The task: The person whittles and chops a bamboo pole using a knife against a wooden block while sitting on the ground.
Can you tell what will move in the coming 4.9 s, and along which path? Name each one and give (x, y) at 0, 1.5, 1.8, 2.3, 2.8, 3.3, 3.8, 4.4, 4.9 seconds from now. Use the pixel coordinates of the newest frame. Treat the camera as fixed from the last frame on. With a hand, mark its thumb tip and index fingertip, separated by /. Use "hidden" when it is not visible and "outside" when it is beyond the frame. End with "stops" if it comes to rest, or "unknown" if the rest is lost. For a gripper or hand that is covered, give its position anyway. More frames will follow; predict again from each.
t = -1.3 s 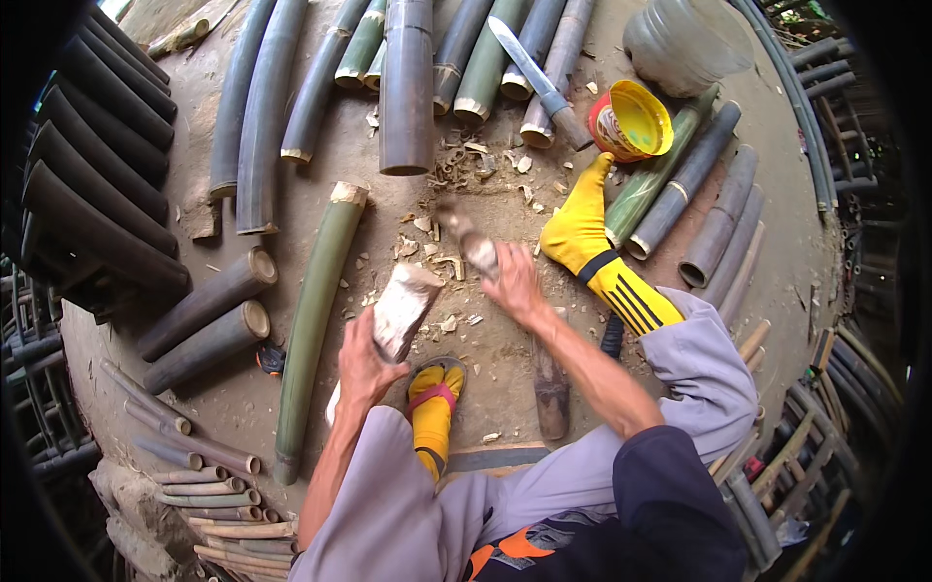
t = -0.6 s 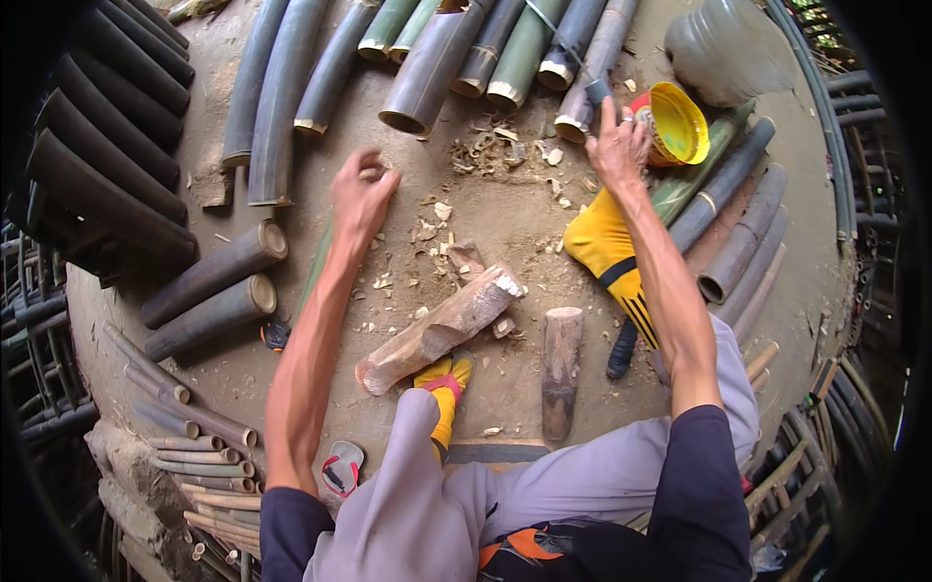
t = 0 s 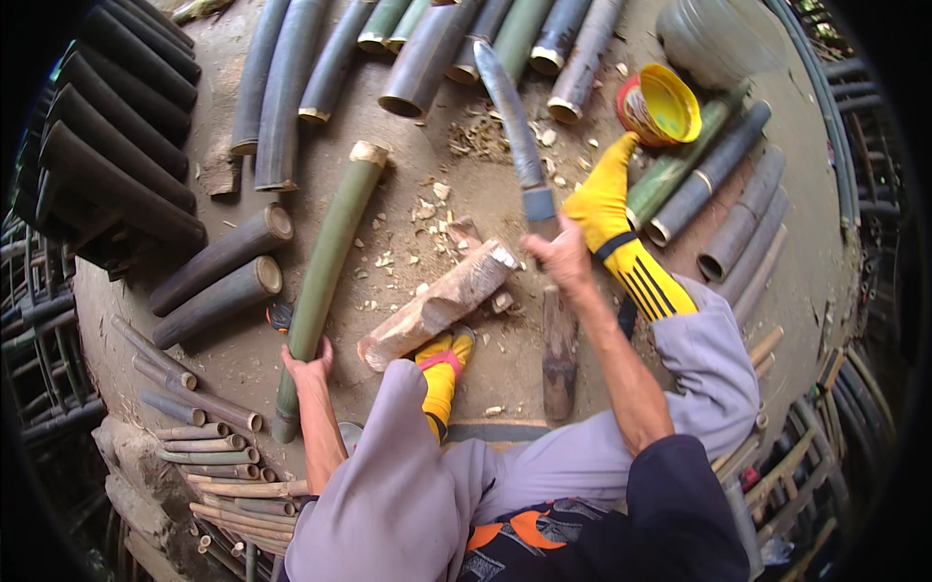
large knife with grey collar: (524, 157) (484, 274) (485, 267) (471, 261) (485, 237) (517, 218) (490, 282) (488, 236) (484, 232)
green bamboo pole with whittled end: (322, 276) (273, 431) (288, 378) (294, 358) (301, 364) (299, 354) (293, 349) (293, 352) (288, 341)
left hand: (278, 343)/(299, 335) (129, 395)/(143, 318) (137, 410)/(141, 332) (166, 438)/(130, 333) (175, 473)/(127, 352) (174, 454)/(120, 334) (172, 439)/(120, 311) (179, 479)/(122, 329) (142, 399)/(119, 312)
right hand: (522, 243)/(534, 224) (500, 335)/(521, 317) (503, 334)/(522, 317) (486, 334)/(506, 315) (493, 334)/(519, 316) (494, 333)/(516, 312) (496, 332)/(517, 317) (501, 332)/(516, 316) (502, 336)/(524, 307)

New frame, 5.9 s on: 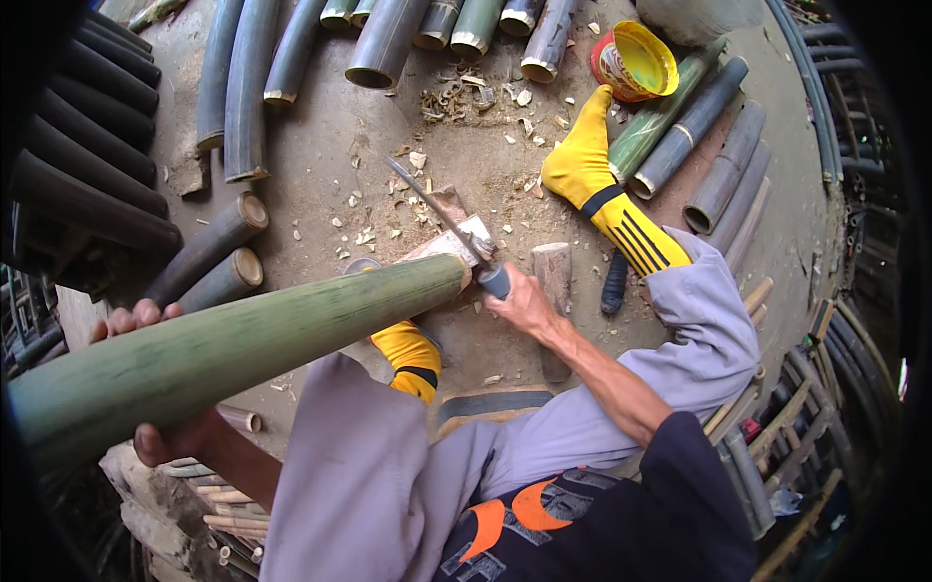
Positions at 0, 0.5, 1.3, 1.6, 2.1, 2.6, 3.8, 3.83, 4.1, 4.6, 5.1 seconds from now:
large knife with grey collar: (457, 233) (461, 224) (457, 237) (486, 263) (461, 230) (454, 218) (447, 212) (453, 201) (452, 222) (456, 221) (475, 189)
left hand: (139, 447)/(98, 316) (145, 434)/(95, 343) (128, 418)/(105, 320) (133, 427)/(100, 345) (151, 455)/(97, 351) (123, 428)/(103, 347) (145, 455)/(89, 355) (144, 456)/(88, 355) (155, 477)/(84, 355) (160, 481)/(79, 353) (157, 468)/(84, 350)

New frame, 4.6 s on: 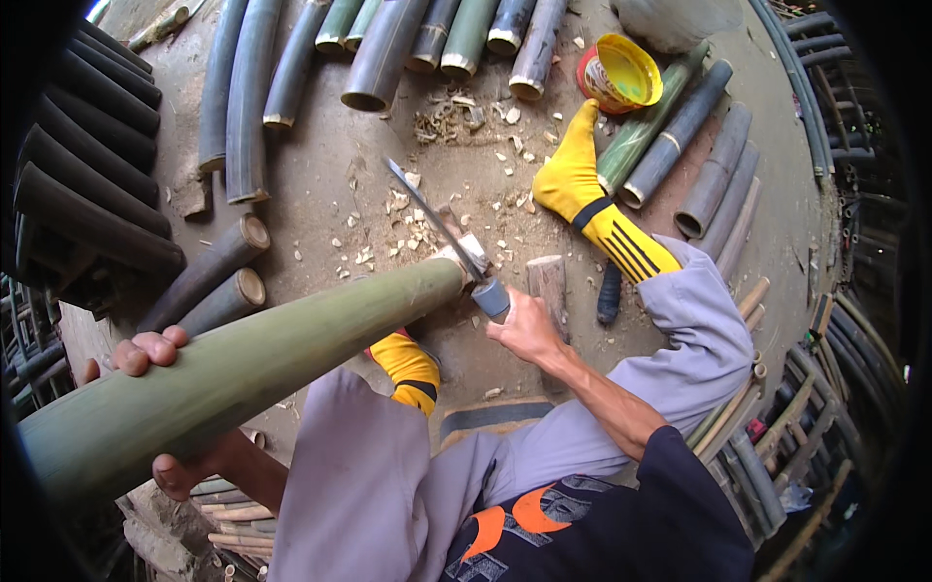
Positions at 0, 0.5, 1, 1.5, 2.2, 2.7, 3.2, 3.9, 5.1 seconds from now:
large knife with grey collar: (450, 239) (467, 207) (511, 181) (491, 276) (454, 240) (459, 209) (479, 258) (446, 224) (442, 243)
left hand: (168, 482)/(90, 359) (165, 470)/(95, 357) (184, 492)/(90, 365) (191, 497)/(94, 367) (133, 430)/(102, 344) (162, 481)/(95, 369) (173, 501)/(96, 366) (138, 465)/(105, 377) (129, 447)/(126, 380)

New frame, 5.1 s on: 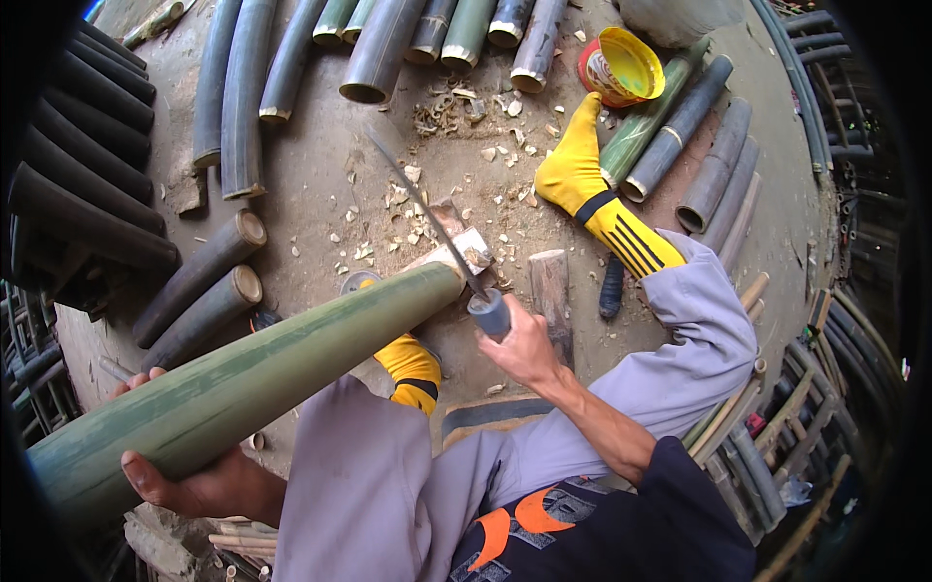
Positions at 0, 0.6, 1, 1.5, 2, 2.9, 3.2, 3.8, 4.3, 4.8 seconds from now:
large knife with grey collar: (444, 237) (470, 275) (483, 291) (460, 241) (455, 242) (451, 235) (447, 249) (469, 203) (482, 280) (463, 238)
left hand: (124, 455)/(120, 384) (135, 481)/(100, 389) (125, 466)/(103, 398) (118, 463)/(109, 377) (131, 473)/(110, 393) (129, 465)/(124, 422) (122, 456)/(119, 412) (181, 468)/(122, 353) (169, 456)/(114, 363) (159, 463)/(119, 367)

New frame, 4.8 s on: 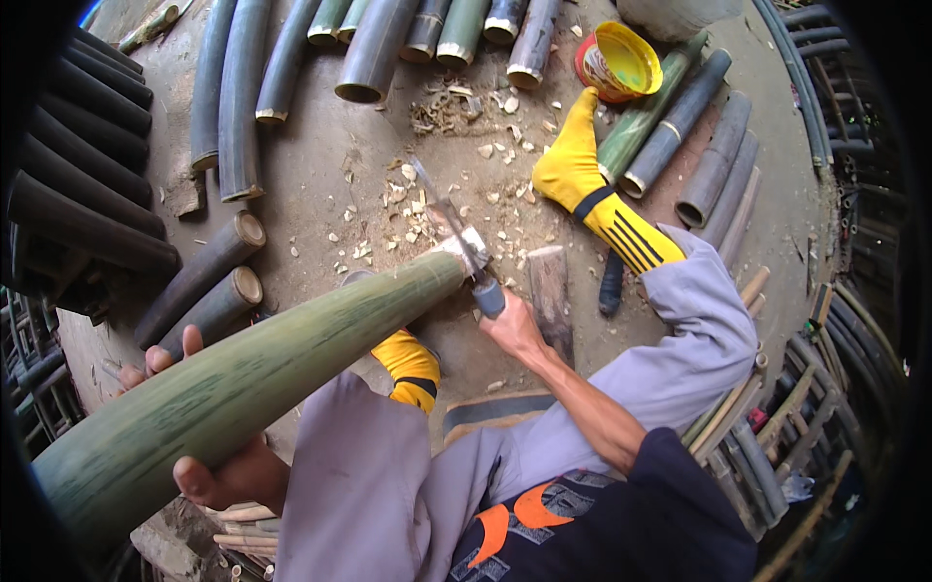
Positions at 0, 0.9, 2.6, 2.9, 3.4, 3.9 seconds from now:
large knife with grey collar: (462, 236) (460, 234) (487, 201) (460, 238) (467, 238) (495, 230)
green bamboo pole with whittled end: (268, 364) (270, 366) (266, 365) (260, 370) (325, 317) (266, 315)
left hand: (162, 464)/(121, 371) (145, 480)/(122, 385) (154, 460)/(138, 381) (161, 451)/(142, 390) (261, 376)/(281, 376) (297, 335)/(256, 319)
right hand: (487, 321)/(494, 305) (485, 325)/(494, 306) (482, 319)/(494, 305) (477, 319)/(489, 301) (478, 311)/(495, 294) (490, 301)/(503, 290)

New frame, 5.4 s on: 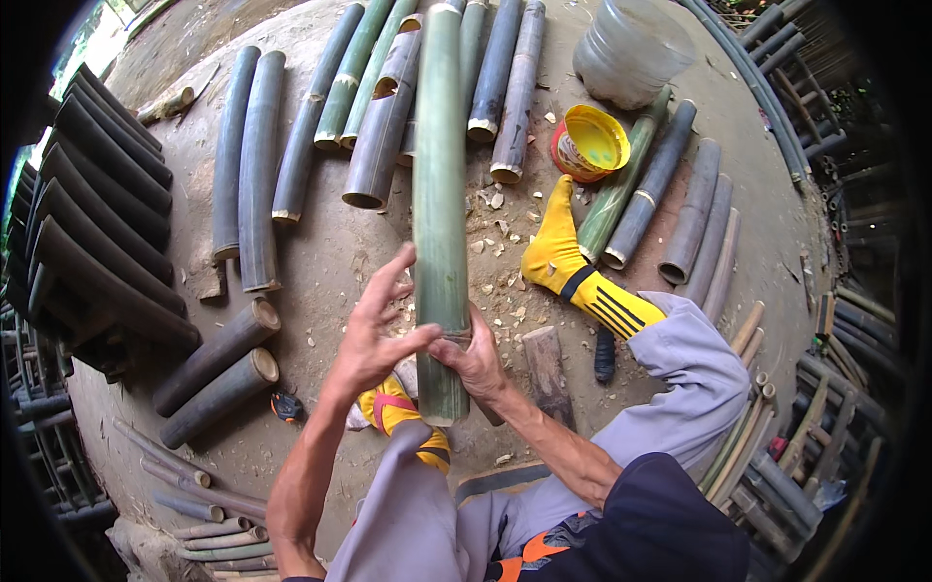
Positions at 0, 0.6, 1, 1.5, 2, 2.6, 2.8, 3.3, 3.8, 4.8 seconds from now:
large knife with grey collar: (485, 407) (485, 407) (485, 407) (485, 407) (485, 407) (485, 407) (485, 407) (454, 344) (460, 341) (465, 334)
green bamboo pole with whittled end: (440, 218) (550, 90) (547, 107) stops
dark bamboo tube with cut holes: (386, 109) (386, 109) (385, 108) (466, 88) (507, 100) stops
green bamboo pole: (374, 70) (374, 70) (374, 70) (374, 70) (377, 71) (403, 81) (410, 157) (268, 413) (273, 436) (276, 411)
left hand: (443, 329)/(401, 242) (338, 369)/(333, 353) (332, 384)/(327, 371) (334, 388)/(332, 378) (333, 391)/(331, 382) (327, 383)/(324, 372) (308, 356)/(315, 339) (168, 436)/(169, 398) (174, 472)/(159, 427) (228, 421)/(198, 371)
right hand: (439, 347)/(444, 296) (516, 167)/(545, 135) (354, 170)/(405, 122) (441, 151)/(492, 119) (357, 139)/(371, 115) (399, 129)/(406, 136) (445, 284)/(455, 221) (486, 400)/(505, 362) (488, 411)/(497, 378) (484, 387)/(500, 370)

